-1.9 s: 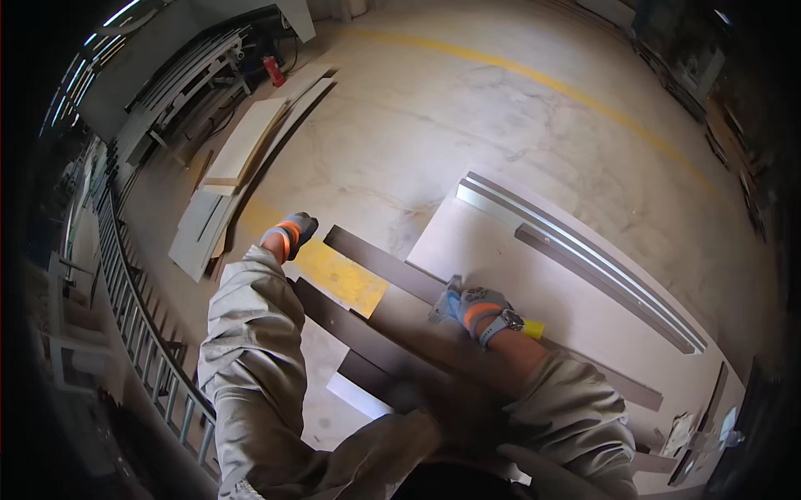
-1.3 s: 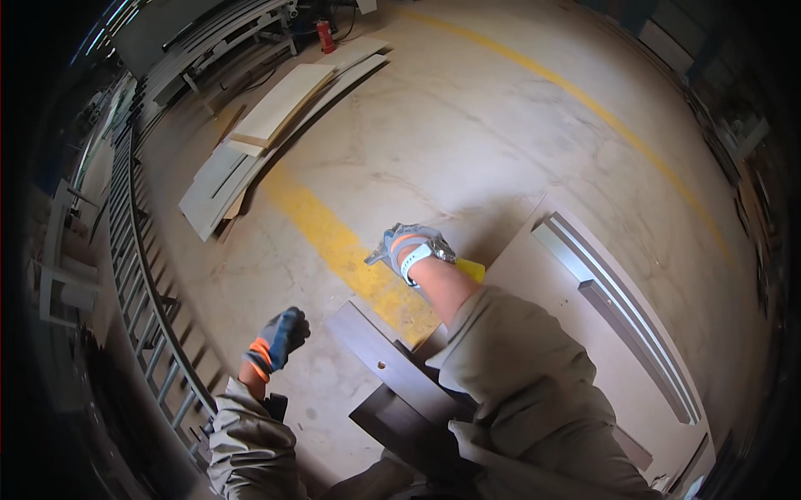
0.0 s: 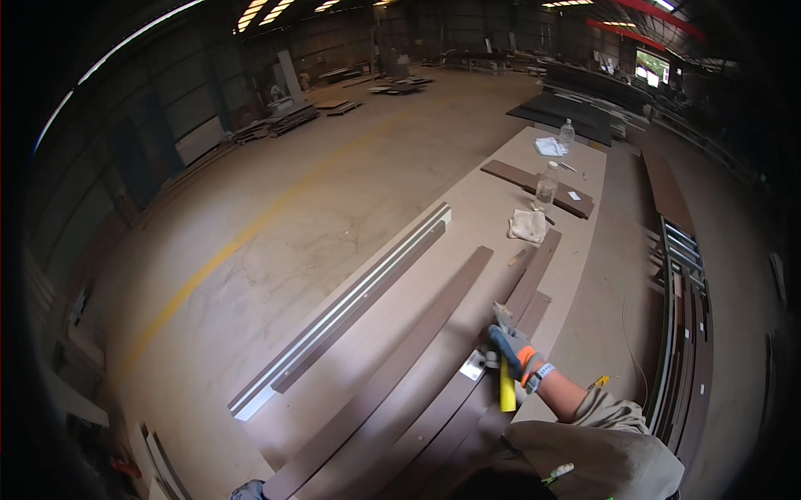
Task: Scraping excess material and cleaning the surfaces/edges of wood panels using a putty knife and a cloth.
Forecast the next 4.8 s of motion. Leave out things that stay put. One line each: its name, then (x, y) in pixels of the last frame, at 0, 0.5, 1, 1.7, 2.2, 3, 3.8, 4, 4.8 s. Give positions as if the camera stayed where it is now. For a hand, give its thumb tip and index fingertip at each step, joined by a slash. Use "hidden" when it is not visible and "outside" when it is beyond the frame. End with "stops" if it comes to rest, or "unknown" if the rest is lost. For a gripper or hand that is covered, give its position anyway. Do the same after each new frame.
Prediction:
yellow-handled putty knife: (506, 354) (477, 347) (532, 353) (531, 379) (525, 377) (503, 381) (538, 291) (541, 289) (494, 310)
long brown wood strip: (394, 369) (447, 365) (465, 396) (473, 411) (479, 400) (471, 412) (483, 379) stops
left hand: outside/(272, 492) outside outside outside outside/(351, 491) outside/(357, 474) (496, 379)/(462, 344) (498, 386)/(461, 350) (490, 382)/(479, 370)
right hand: (489, 333)/(492, 333) (460, 321)/(470, 332) (516, 331)/(520, 340) (510, 366)/(513, 375) (505, 372)/(510, 379) (486, 384)/(483, 384) (523, 274)/(522, 280) (528, 274)/(525, 280) (471, 316)/(478, 323)

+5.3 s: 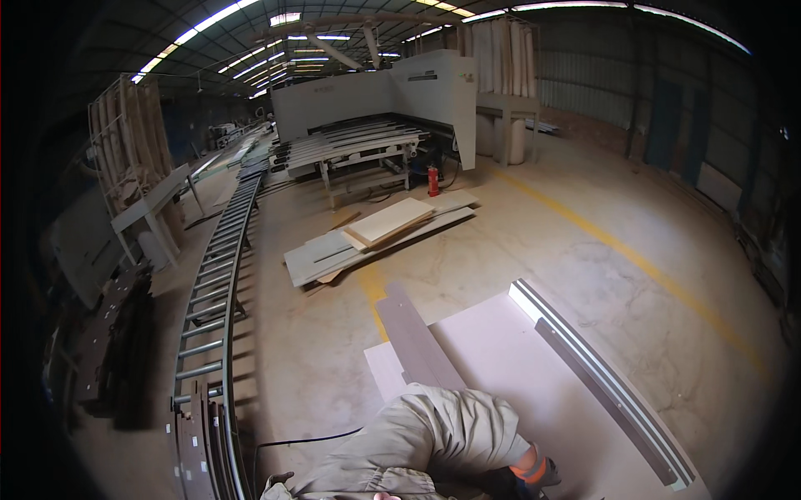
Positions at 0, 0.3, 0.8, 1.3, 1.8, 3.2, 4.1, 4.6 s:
yellow-handled putty knife: outside outside outside outside outside outside outside (613, 481)
shorter brown wood strip with label: (612, 397) (612, 397) (612, 397) (609, 407) (602, 422) (542, 418) (541, 417) (548, 423)
left hand: (534, 498)/(557, 478) (573, 436)/(589, 405) (573, 422)/(586, 389) (585, 419)/(601, 384) (590, 424)/(603, 404) (527, 389)/(517, 347) stops
right hand: (568, 476)/(558, 484) (574, 477)/(564, 485) outside outside outside (610, 499)/outside (617, 490)/outside (602, 465)/(603, 479)

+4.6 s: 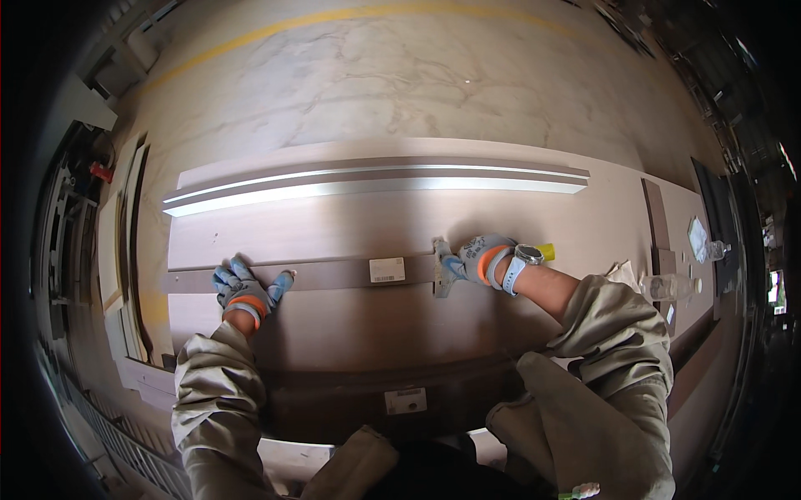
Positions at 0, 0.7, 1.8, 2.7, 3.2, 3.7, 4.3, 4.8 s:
yellow-handled putty knife: (486, 260) (461, 264) (444, 276) (379, 268) (368, 271) (240, 276) (192, 273) (278, 303)
shorter brown wood strip with label: (344, 272) (337, 271) (329, 272) (312, 271) (320, 274) (274, 272) (277, 272) (280, 271)
left hand: (287, 282)/(232, 258) (289, 280)/(235, 258) (290, 278)/(237, 257) (256, 273)/(231, 261) (185, 276)/(181, 277) (167, 261)/(184, 283) (155, 265)/(174, 273) (224, 299)/(217, 262)
right hand: (451, 261)/(471, 263) (423, 265)/(443, 266) (400, 274)/(426, 275) (336, 268)/(355, 263) (329, 269)/(358, 269) (209, 272)/(234, 270) (170, 268)/(194, 269) (248, 265)/(275, 292)

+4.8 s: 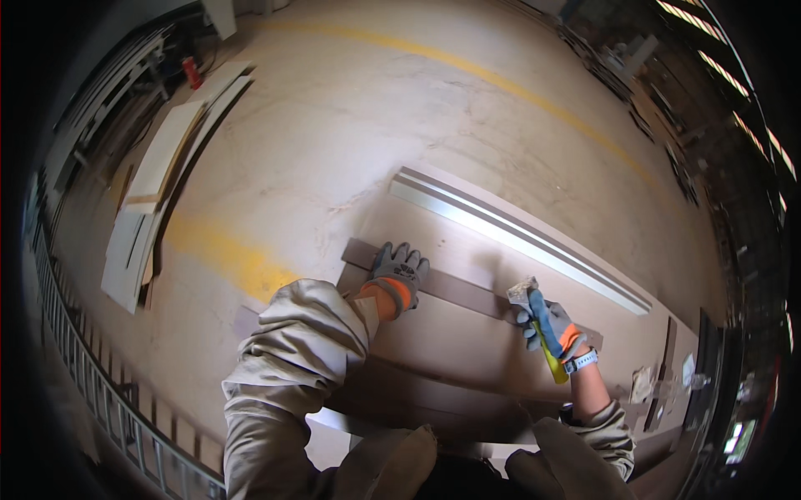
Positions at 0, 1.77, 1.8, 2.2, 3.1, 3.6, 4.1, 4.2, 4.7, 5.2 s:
yellow-handled putty knife: (539, 327) (581, 401) (580, 401) (583, 400) (533, 383) (493, 373) (405, 338) (368, 320) (303, 271) (479, 366)
shorter brown wood strip with label: (476, 297) (446, 349) (446, 349) (448, 350) (449, 356) (413, 347) (370, 326) (351, 314) (334, 314) (396, 339)
left hand: (414, 299)/(419, 261) (380, 333)/(346, 284) (380, 333)/(347, 285) (385, 335)/(352, 287) (403, 343)/(368, 297) (305, 274)/(278, 252) (247, 223)/(257, 258) (249, 224)/(262, 255) (234, 239)/(240, 250) (338, 336)/(343, 291)
right hand: (531, 292)/(523, 318) (572, 392)/(571, 406) (571, 393)/(570, 405) (570, 389)/(573, 391) (511, 377)/(517, 373) (464, 362)/(474, 359) (366, 322)/(388, 324) (327, 303)/(351, 306) (276, 255)/(301, 252) (469, 328)/(461, 350)

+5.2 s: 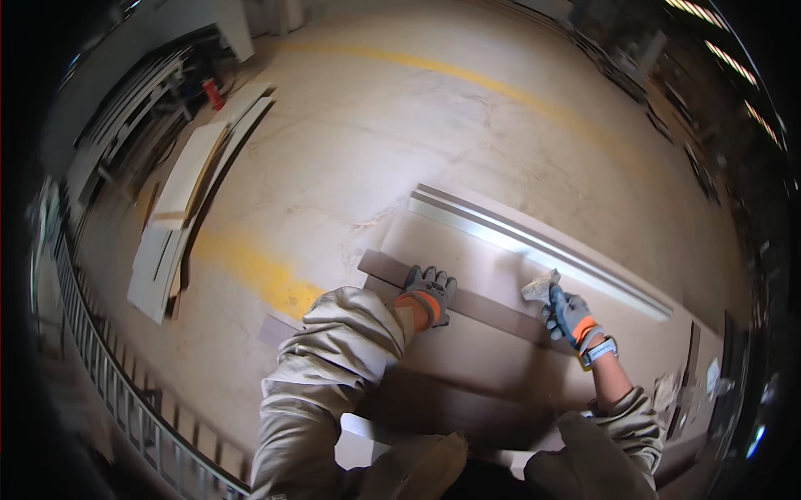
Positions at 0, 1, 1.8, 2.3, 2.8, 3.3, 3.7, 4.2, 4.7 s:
yellow-handled putty knife: (561, 315) (573, 367) (481, 313) (476, 315) (472, 313) (470, 285) (618, 365) (625, 464) (627, 467)
shorter brown wood strip with label: (488, 311) (554, 337) (529, 337) (526, 342) (554, 338) (549, 336) (550, 336) (598, 356) (614, 416)
left hand: (440, 313)/(441, 276) (520, 349)/(514, 327) (533, 356)/(524, 339) (535, 359)/(527, 340) (531, 356)/(525, 337) (527, 348)/(521, 328) (500, 332)/(503, 308) (517, 364)/(510, 331) (507, 429)/(520, 393)
right hand: (553, 285)/(545, 308) (569, 347)/(562, 355) (453, 308)/(465, 303) (448, 315)/(461, 312) (449, 309)/(460, 308) (449, 273)/(461, 278) (617, 342)/(606, 359) (646, 448)/(633, 447) (646, 453)/(640, 452)

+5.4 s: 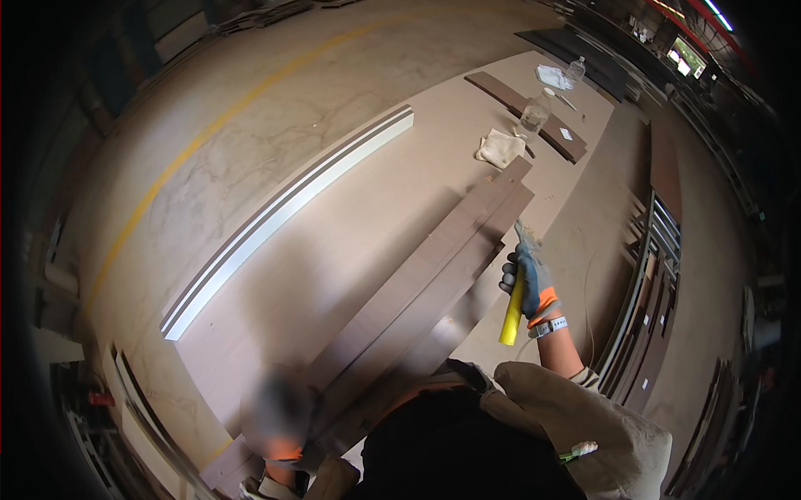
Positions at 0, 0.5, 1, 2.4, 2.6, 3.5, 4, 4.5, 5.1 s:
yellow-handled putty knife: (519, 282) (520, 284) (515, 282) (527, 252) (527, 209) (446, 183) (441, 168) (428, 175) (426, 164)
shorter brown wood strip with label: (407, 290) (412, 289) (426, 310) (403, 372) (403, 372) hidden hidden hidden hidden
white-faced wood strip: (275, 212) (275, 212) (275, 212) (275, 212) (275, 212) (279, 230) (294, 246) (302, 256) (299, 305)
left hand: (316, 404)/(277, 375) (339, 390)/(310, 364) (345, 416)/(319, 385) (271, 333)/(231, 313) (265, 290)/(224, 279) (269, 263)/(233, 250) (282, 260)/(260, 248) (288, 276)/(266, 257) (266, 313)/(240, 316)
right hand: (519, 249)/(513, 256) (521, 252)/(515, 260) (516, 253)/(508, 259) (523, 218)/(521, 220) (518, 179)/(517, 180) (425, 174)/(430, 177) (421, 155)/(421, 159) (414, 184)/(422, 183) (402, 168)/(415, 168)

